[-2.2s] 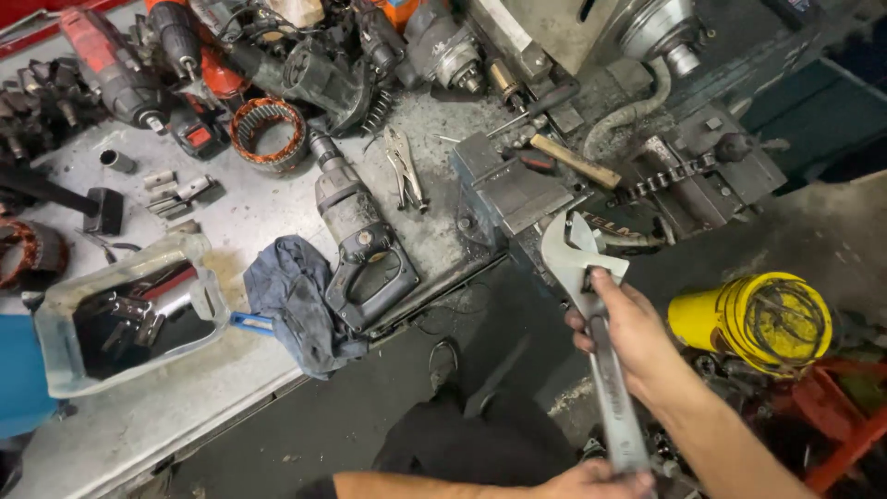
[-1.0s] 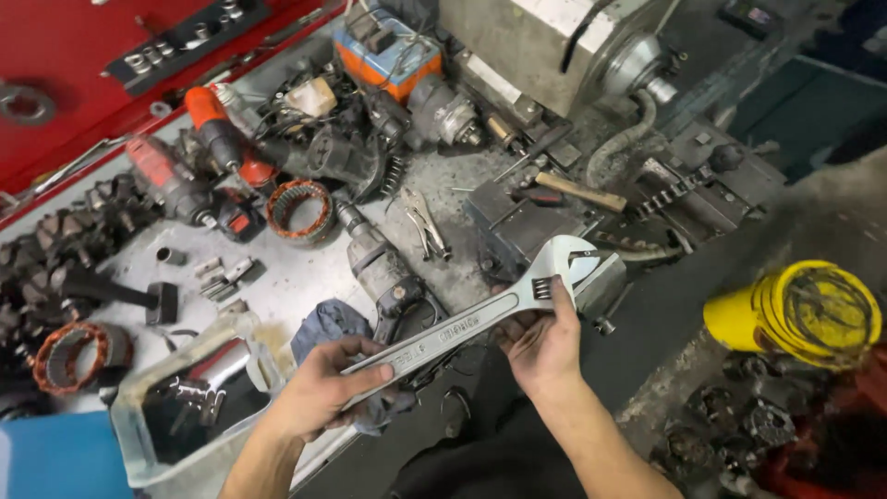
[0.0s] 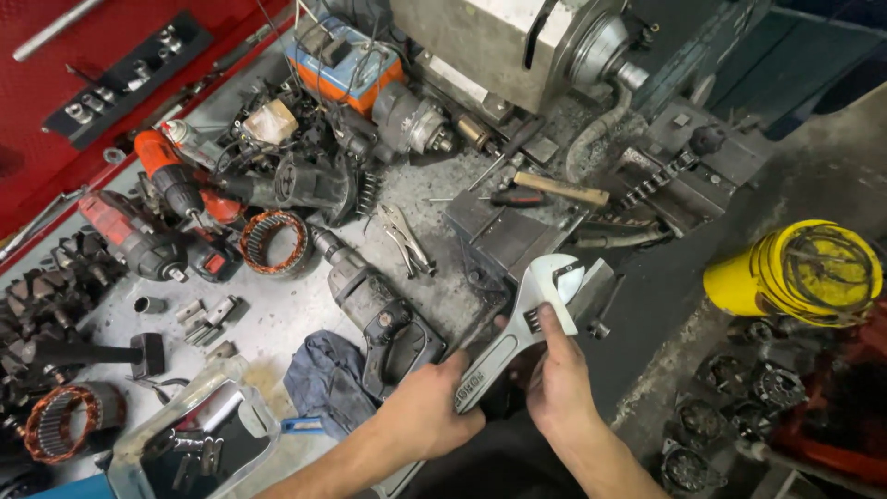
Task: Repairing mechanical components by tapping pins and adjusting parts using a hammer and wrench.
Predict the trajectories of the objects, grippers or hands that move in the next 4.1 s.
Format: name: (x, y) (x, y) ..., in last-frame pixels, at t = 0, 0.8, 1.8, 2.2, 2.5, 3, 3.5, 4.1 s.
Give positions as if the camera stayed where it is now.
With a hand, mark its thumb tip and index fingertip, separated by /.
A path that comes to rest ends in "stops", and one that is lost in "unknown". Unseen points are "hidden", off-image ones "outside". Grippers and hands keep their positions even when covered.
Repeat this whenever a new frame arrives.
large silver adjustable wrench: (484, 371) (500, 349) (444, 276) (470, 159) (493, 137) (531, 135) (630, 111) (679, 153)
left hand: (477, 412)/(463, 377) (483, 404)/(477, 359) (430, 297)/(440, 278) (468, 175)/(473, 169) (485, 166)/(488, 162) (539, 142)/(538, 139) (602, 175)/(616, 111) (604, 281)/(584, 176)
right hand: (549, 310)/(522, 308) (543, 325)/(517, 321) (508, 279)/(515, 285) (529, 232)/(529, 247) (521, 202)/(499, 214) (531, 205)/(517, 203) (592, 189)/(582, 176) (626, 207)/(627, 197)

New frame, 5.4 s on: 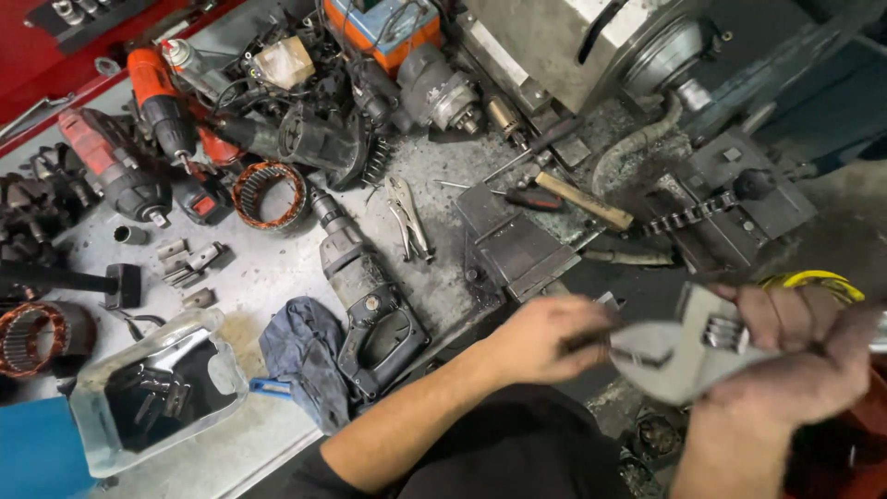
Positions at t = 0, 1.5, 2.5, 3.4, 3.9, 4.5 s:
large silver adjustable wrench: (790, 337) (441, 224) stops
small metal shaft with pin: (599, 337) (330, 445) (602, 297) (576, 290) (573, 293) (578, 277)
left hand: (602, 360)/(608, 331) (320, 459)/(339, 467) (533, 318)/(529, 307) (598, 299)/(594, 278) (581, 306)/(587, 289) (596, 289)/(592, 274)
right hand: (870, 318)/(814, 361) (444, 235)/(464, 223) (601, 306)/(602, 287) (593, 302)/(589, 276) (577, 301)/(583, 284) (582, 293)/(596, 275)

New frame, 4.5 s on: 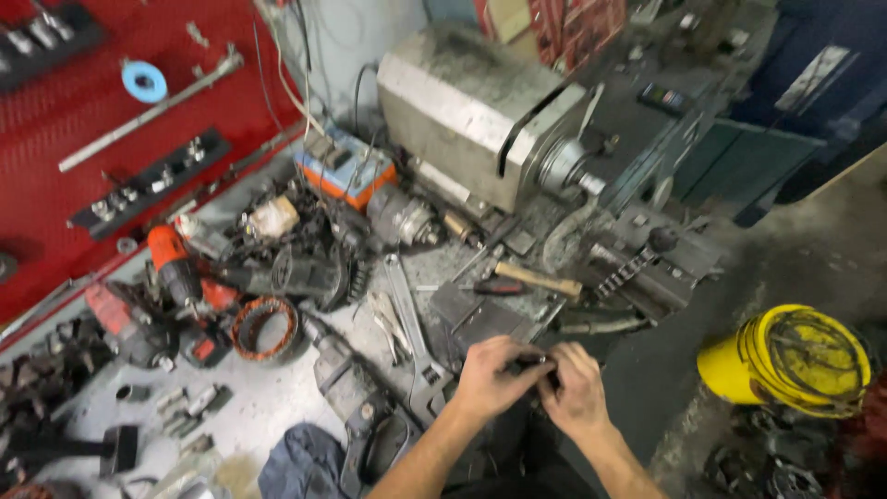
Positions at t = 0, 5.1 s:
right hand: (543, 376)/(548, 356) (524, 357)/(530, 340)

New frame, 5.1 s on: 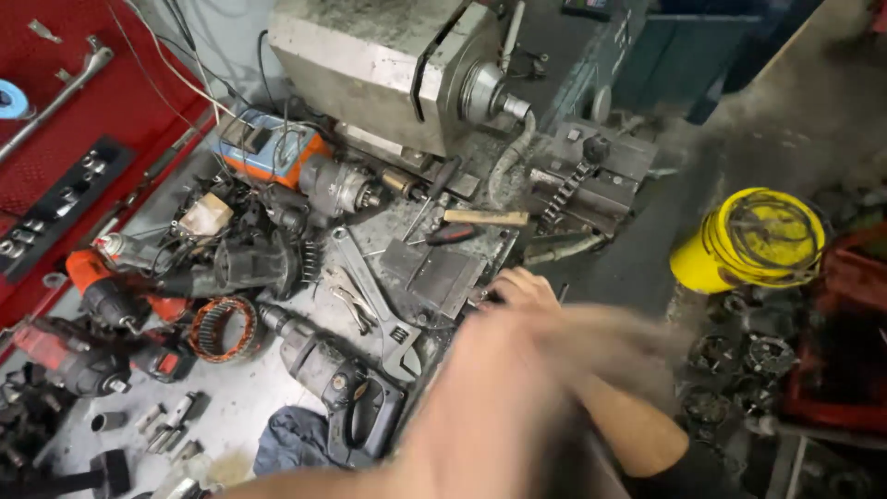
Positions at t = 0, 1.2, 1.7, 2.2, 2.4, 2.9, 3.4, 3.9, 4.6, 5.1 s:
wooden-handled ball-peen hammer: (478, 218) (478, 218) (465, 221) (499, 228) (547, 274) (556, 315) (585, 295) (591, 300) (598, 306) (580, 308)
small metal shaft with pin: hidden (451, 305) (473, 313) (467, 314) (467, 313) (475, 323) (474, 321) (495, 314) (495, 302) (497, 304)
right hand: (488, 307)/(491, 289) (512, 237)/(507, 224) (493, 239)/(484, 216) (513, 256)/(523, 255) (559, 307)/(583, 299) (564, 346)/(611, 342) (584, 330)/(625, 336) unknown

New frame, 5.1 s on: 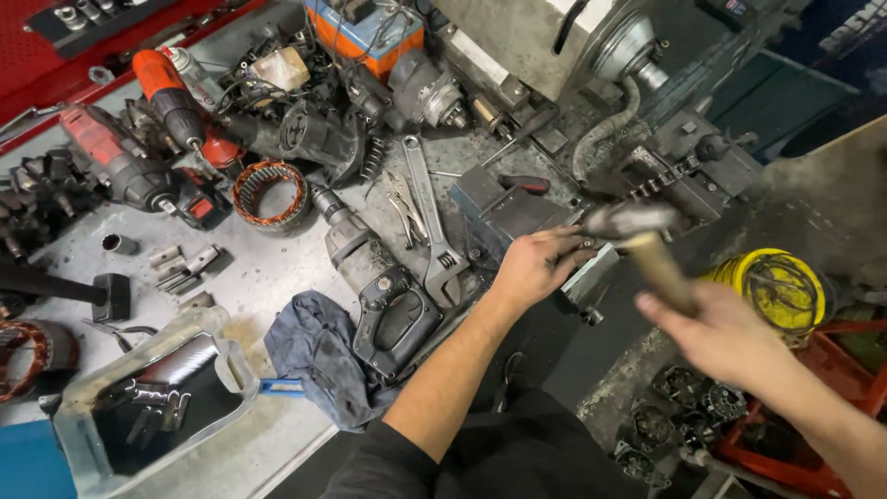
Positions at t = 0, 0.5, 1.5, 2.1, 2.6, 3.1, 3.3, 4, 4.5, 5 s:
wooden-handled ball-peen hammer: (660, 272) (694, 260) (650, 276) (666, 266) (763, 231) (760, 234) (657, 277) (799, 208) (737, 228) (772, 214)
left hand: (588, 255)/(586, 240) (586, 254)/(588, 241) (584, 258)/(588, 244) (522, 285)/(518, 261) (508, 333)/(508, 324) (506, 346)/(506, 338) (511, 347)/(510, 340) (510, 351)/(509, 344) (539, 298)/(534, 281) (551, 294)/(535, 269)
right hand: (645, 304)/(677, 327) (665, 294)/(700, 322) (637, 318)/(678, 342) (652, 325)/(702, 328) (721, 297)/(726, 278) (708, 302)/(720, 296) (669, 322)/(690, 319) (704, 272)/(722, 257) (694, 294)/(704, 290) (695, 273)/(697, 213)

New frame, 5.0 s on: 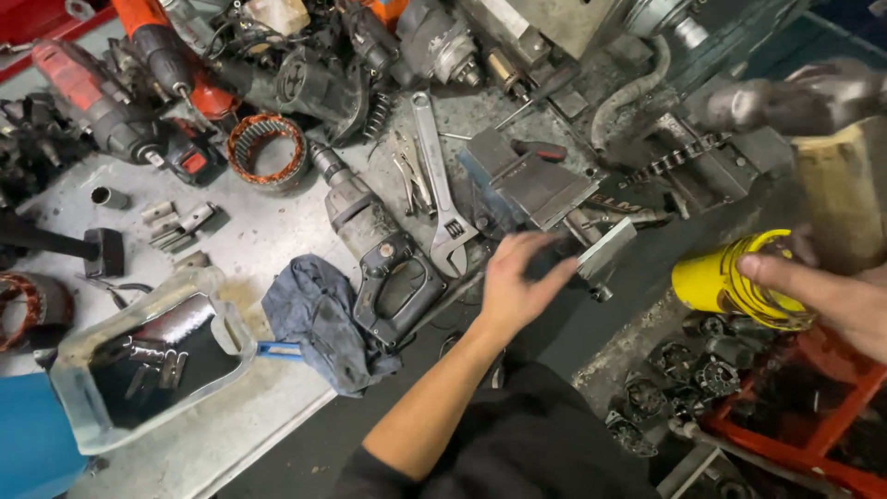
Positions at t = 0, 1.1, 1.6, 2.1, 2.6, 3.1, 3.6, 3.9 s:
wooden-handled ball-peen hammer: (843, 194) (756, 241) (701, 257) (709, 278) (712, 298) (712, 250) (693, 247) (661, 200)
left hand: (573, 266)/(558, 238) (601, 233)/(601, 216) (607, 234)/(604, 216) (608, 242)/(604, 223) (608, 239)/(603, 220) (608, 233)/(604, 213) (602, 233)/(599, 214) (528, 286)/(520, 267)
right hand: (736, 254)/(747, 188) (698, 297)/(727, 299) (697, 319)/(721, 317) (682, 339)/(721, 336) (685, 351)/(721, 357) (681, 284)/(727, 317) (677, 291)/(729, 313) (664, 227)/(693, 225)

